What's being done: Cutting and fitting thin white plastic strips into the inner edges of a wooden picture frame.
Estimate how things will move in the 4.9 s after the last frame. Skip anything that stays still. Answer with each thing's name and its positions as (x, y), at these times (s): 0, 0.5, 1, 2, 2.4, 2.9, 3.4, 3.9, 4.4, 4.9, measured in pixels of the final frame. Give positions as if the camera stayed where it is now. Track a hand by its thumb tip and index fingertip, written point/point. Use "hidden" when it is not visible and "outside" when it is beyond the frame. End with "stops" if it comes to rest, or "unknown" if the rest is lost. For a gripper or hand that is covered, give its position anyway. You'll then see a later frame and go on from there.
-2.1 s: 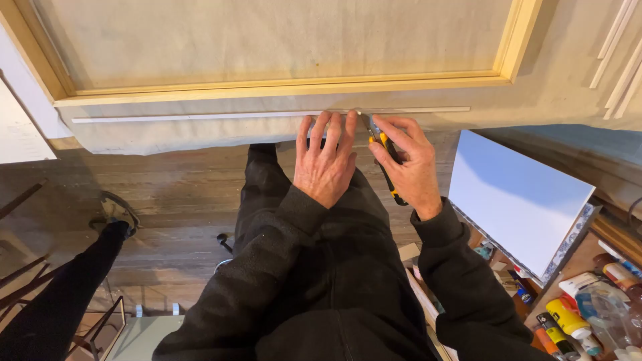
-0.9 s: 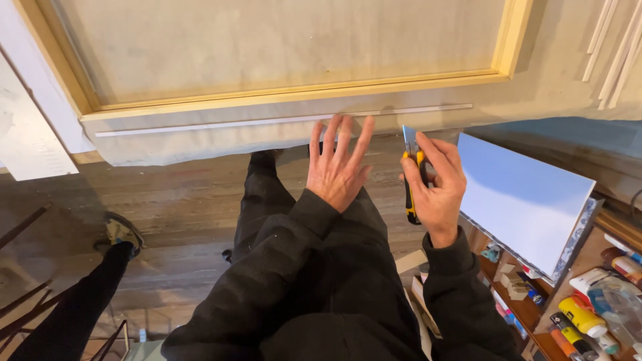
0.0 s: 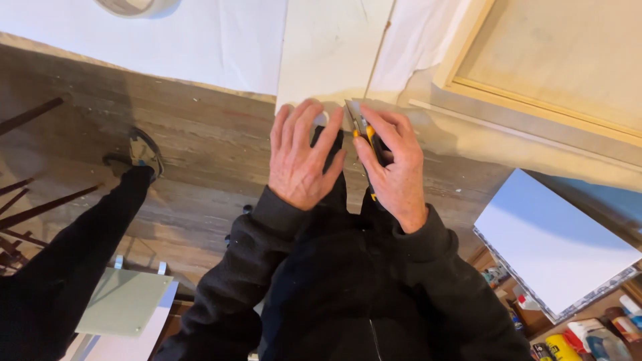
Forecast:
yellow and black utility knife: (367, 145) (354, 137) (353, 136) (351, 137) (354, 139) (460, 185) (604, 236) (626, 218) (619, 214) (618, 213)
small piece of white tape: hidden hidden hidden hidden hidden (419, 137) (567, 177) (586, 156) (579, 156) (568, 152)
left hand: (345, 144)/(343, 108) (343, 145)/(345, 103) (343, 144)/(345, 102) (343, 145)/(333, 99) (345, 147)/(330, 102) (376, 162)/(369, 129) (514, 198)/(544, 168) (523, 184)/(559, 155) (520, 182)/(565, 153) (522, 183)/(572, 152)
right hand: (356, 138)/(362, 107) (350, 133)/(355, 102) (350, 130)/(354, 100) (342, 135)/(344, 103) (343, 137)/(344, 107) (426, 178)/(443, 145) (561, 213)/(586, 188) (579, 194)/(607, 165) (577, 191)/(598, 164) (575, 189)/(596, 163)

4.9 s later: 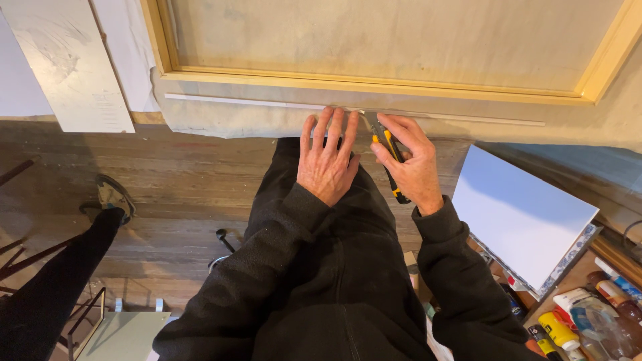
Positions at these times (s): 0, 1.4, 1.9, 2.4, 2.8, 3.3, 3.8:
yellow and black utility knife: (387, 155) (632, 83) (627, 96) stops
left hand: (355, 150)/(357, 111) (368, 160)/(356, 116) (444, 176)/(483, 136) (443, 176)/(481, 133) (443, 177)/(477, 138) (420, 173)/(442, 130) (416, 174)/(438, 131)
right hand: (372, 143)/(379, 115) (634, 59)/outside (524, 131)/(519, 132) (527, 122)/(517, 126) (537, 131)/(531, 129) (467, 122)/(461, 123) (466, 122)/(463, 121)

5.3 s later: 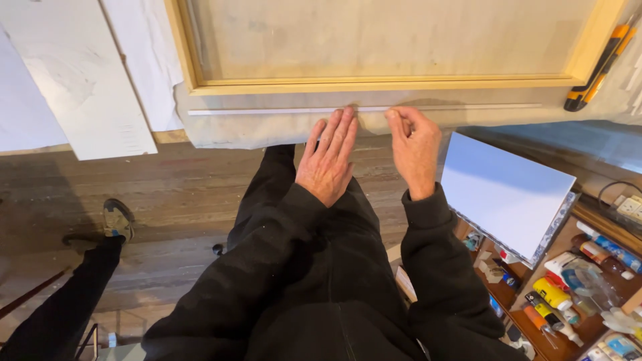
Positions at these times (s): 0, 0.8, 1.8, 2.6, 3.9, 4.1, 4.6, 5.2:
long thin white plastic strip: (367, 109) (367, 109) (367, 109) (349, 112) (628, 262) outside outside outside
left hand: (349, 160)/(355, 117) (305, 154)/(289, 111) (313, 152)/(303, 122) (353, 143)/(357, 122) (521, 234)/(552, 215) (513, 340)/(566, 319) outside outside
right hand: (390, 114)/(388, 114) (313, 104)/(312, 105) (225, 108)/(225, 108) (436, 157)/(432, 159) (590, 243)/outside (533, 340)/outside outside outside

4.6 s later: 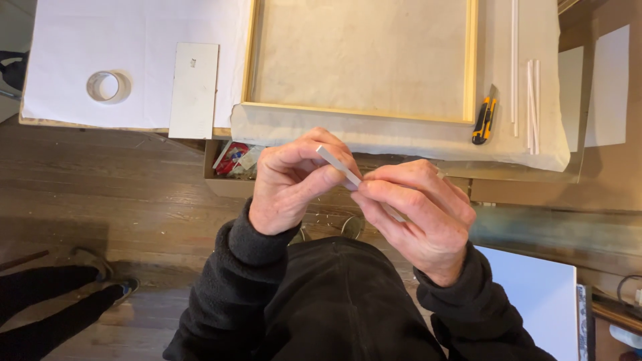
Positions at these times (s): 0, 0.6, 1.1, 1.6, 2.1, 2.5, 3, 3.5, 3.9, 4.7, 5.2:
long thin white plastic strip: (369, 193) (369, 205) (371, 210) (366, 211) (370, 215) (376, 221) (379, 221) (380, 223) (379, 223) (357, 220) (317, 202)
left hand: (344, 175)/(345, 169) (344, 191)/(342, 185) (343, 193)/(343, 187) (340, 197)/(340, 189) (347, 203)/(348, 196) (353, 205)/(358, 196) (359, 209)/(365, 201) (358, 208)/(364, 200) (358, 209)/(363, 199) (323, 189)/(327, 180) (247, 155)/(256, 140)
right hand: (353, 191)/(366, 188) (353, 202)/(363, 202) (351, 210)/(370, 207) (349, 208)/(362, 210) (356, 209)/(362, 214) (362, 214)/(383, 236) (368, 220)/(395, 249) (369, 229)/(399, 253) (367, 226)/(395, 249) (370, 214)/(376, 217) (346, 237)/(354, 230)

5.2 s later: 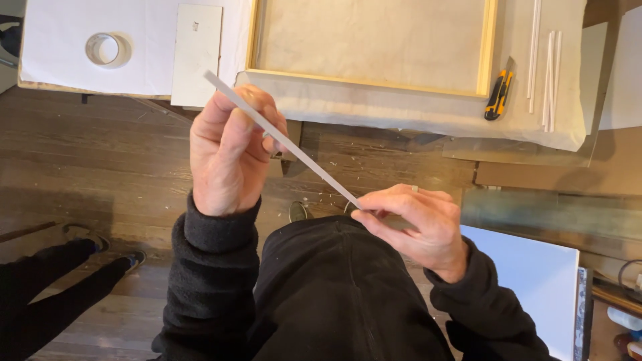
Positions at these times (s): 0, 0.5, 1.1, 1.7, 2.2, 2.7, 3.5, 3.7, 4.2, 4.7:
long thin white plastic strip: (326, 178) (320, 172) (323, 173) (320, 171) (322, 168) (241, 147) (297, 151) (301, 151) (314, 155) (269, 151)
left hand: (256, 122)/(266, 106) (337, 192)/(347, 182) (344, 197)/(355, 187) (340, 194)/(351, 184) (333, 189)/(344, 177) (228, 140)/(239, 120) (338, 206)/(349, 200) (340, 207)/(351, 200) (340, 198)/(352, 191) (283, 173)/(294, 163)
right hand: (357, 213)/(366, 206) (354, 203)/(368, 226) (355, 194)/(376, 232) (359, 211)/(360, 227) (360, 206)/(361, 207) (357, 232)/(359, 219) (351, 205)/(362, 238) (353, 203)/(366, 239) (359, 210)/(361, 217) (361, 183)/(354, 176)

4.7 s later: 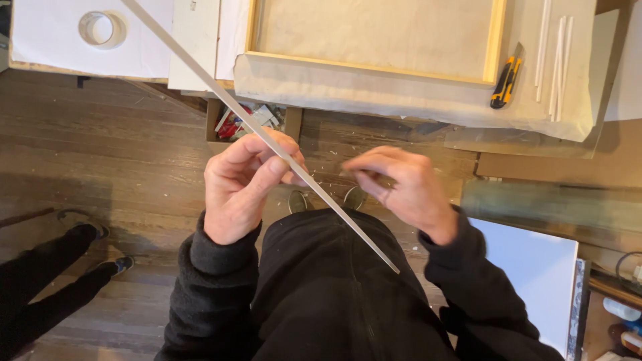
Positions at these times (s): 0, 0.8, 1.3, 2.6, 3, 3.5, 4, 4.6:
long thin white plastic strip: (266, 138) (268, 128) (282, 125) (280, 140) (226, 125) (258, 121) (260, 114) (259, 114)
left hand: (280, 161)/(292, 150) (318, 177)/(328, 161) (331, 183)/(345, 175) (295, 164)/(312, 150) (250, 147)/(263, 123) (330, 195)/(340, 178) (333, 193)/(344, 174) (332, 191)/(343, 172)
right hand: (361, 169)/(354, 163) (358, 201)/(357, 199) (353, 200)/(371, 227) (373, 207)/(378, 215) (363, 227)/(362, 217) (353, 221)/(381, 240) (355, 214)/(381, 240) (357, 217)/(379, 231)

